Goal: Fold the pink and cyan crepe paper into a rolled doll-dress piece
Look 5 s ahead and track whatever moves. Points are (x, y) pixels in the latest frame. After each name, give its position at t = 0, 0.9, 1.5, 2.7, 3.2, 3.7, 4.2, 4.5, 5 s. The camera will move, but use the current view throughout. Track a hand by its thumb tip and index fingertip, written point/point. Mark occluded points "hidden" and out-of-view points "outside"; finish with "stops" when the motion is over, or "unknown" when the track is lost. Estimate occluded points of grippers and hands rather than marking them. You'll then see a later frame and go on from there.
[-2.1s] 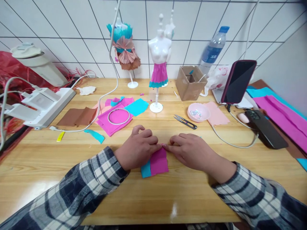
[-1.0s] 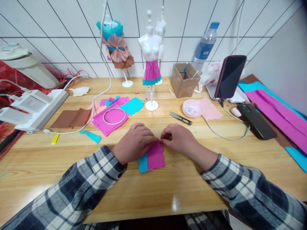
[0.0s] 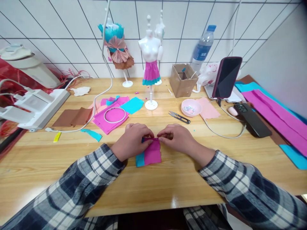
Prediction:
pink and cyan crepe paper piece: (150, 153) (148, 152) (148, 152) (147, 152) (151, 142) (153, 125) (153, 124) (154, 127) (155, 128)
left hand: (152, 139)/(153, 139) (148, 138)/(151, 141) (144, 139)/(147, 143) (134, 145)/(137, 145) (147, 132)/(146, 131) (144, 123)/(147, 123) (147, 131)/(149, 131) (149, 135)/(149, 137) (148, 135)/(149, 137)
right hand: (160, 139)/(158, 138) (160, 140)/(158, 141) (163, 142)/(154, 139) (157, 140)/(157, 141) (160, 132)/(160, 134) (162, 125)/(160, 123) (163, 130)/(161, 132) (163, 135)/(162, 136) (162, 136)/(163, 137)

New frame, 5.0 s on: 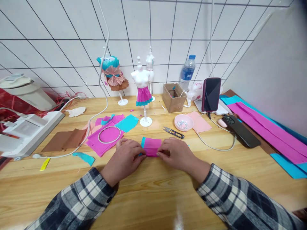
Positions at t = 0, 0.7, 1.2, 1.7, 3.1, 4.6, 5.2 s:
left hand: (145, 154)/(146, 156) (143, 152)/(144, 153) (145, 150)/(142, 152) (144, 151)/(142, 150) (149, 164)/(150, 162) (142, 153)/(144, 155) (148, 157)/(147, 153)
right hand: (159, 154)/(159, 155) (161, 152)/(163, 154) (162, 152)/(164, 155) (161, 153)/(164, 154) (162, 165)/(157, 154) (162, 156)/(156, 144) (162, 153)/(161, 153)

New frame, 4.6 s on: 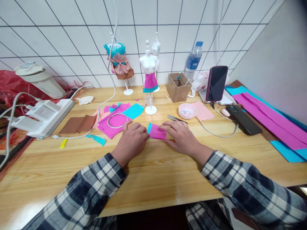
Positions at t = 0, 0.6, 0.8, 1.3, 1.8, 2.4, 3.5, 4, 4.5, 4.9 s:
pink and cyan crepe paper piece: (157, 132) (156, 133) (155, 135) (156, 146) (155, 136) (155, 136) (157, 135) (158, 135) (156, 135) (156, 136)
left hand: (147, 136)/(149, 139) (153, 139)/(152, 136) (150, 139)/(150, 142) (150, 137)/(150, 139) (150, 131)/(151, 132) (149, 130)/(151, 133) (148, 136)/(151, 135) (154, 137)/(152, 136) (150, 140)/(153, 131) (145, 138)/(149, 135)
right hand: (166, 139)/(160, 129) (165, 136)/(164, 137) (165, 137)/(162, 134) (160, 135)/(158, 136) (162, 128)/(160, 129) (164, 129)/(164, 131) (165, 133)/(156, 130) (166, 133)/(159, 131) (169, 133)/(162, 132) (171, 133)/(162, 133)

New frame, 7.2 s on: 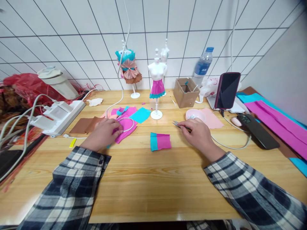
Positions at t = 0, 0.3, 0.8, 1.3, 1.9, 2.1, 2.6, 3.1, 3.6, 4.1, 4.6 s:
thin white tape roll: (125, 125) (122, 121) (148, 129) (149, 137) (149, 137) (150, 139) (148, 134) (119, 126) stops
small piece of white tape: hidden hidden hidden hidden hidden hidden hidden (163, 133) (155, 131) (155, 132) (156, 137)
left hand: (122, 131)/(122, 131) (124, 123)/(124, 125) (150, 137)/(153, 136) (156, 144)/(159, 145) (156, 145)/(155, 149) (156, 145)/(155, 150) (145, 138)/(150, 141) (130, 127)/(130, 124) (153, 128)/(157, 137) (155, 131)/(155, 137) (158, 135)/(156, 140)
right hand: (183, 127)/(178, 126) (183, 127)/(178, 126) (165, 136)/(162, 128) (159, 140)/(158, 137) (159, 140)/(158, 138) (160, 141)/(159, 142) (168, 139)/(165, 141) (166, 134)/(162, 134) (163, 139)/(157, 133) (161, 142)/(155, 132) (167, 136)/(166, 131)

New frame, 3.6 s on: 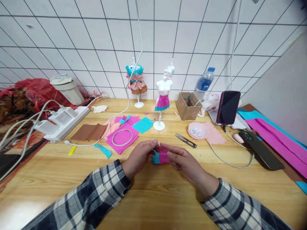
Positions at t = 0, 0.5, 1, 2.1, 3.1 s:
small piece of white tape: (159, 144) (159, 145) (160, 150) (155, 141) (164, 155)
left hand: (158, 141)/(161, 150) (160, 145)/(158, 150) (163, 149)/(159, 154) (158, 143)/(157, 144) (165, 157)/(164, 159)
right hand: (168, 153)/(160, 146) (165, 157)/(159, 145) (171, 150)/(170, 145) (175, 151)/(168, 151) (167, 156)/(165, 155)

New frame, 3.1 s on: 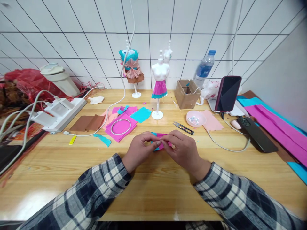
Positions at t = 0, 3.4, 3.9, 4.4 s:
small piece of white tape: (161, 141) (154, 139) (155, 139) (157, 138)
left hand: (162, 142)/(161, 145) (155, 140)/(154, 143) stops
right hand: (164, 142)/(162, 141) (160, 144)/(157, 139) (157, 141)/(155, 139) (159, 137)/(161, 139)

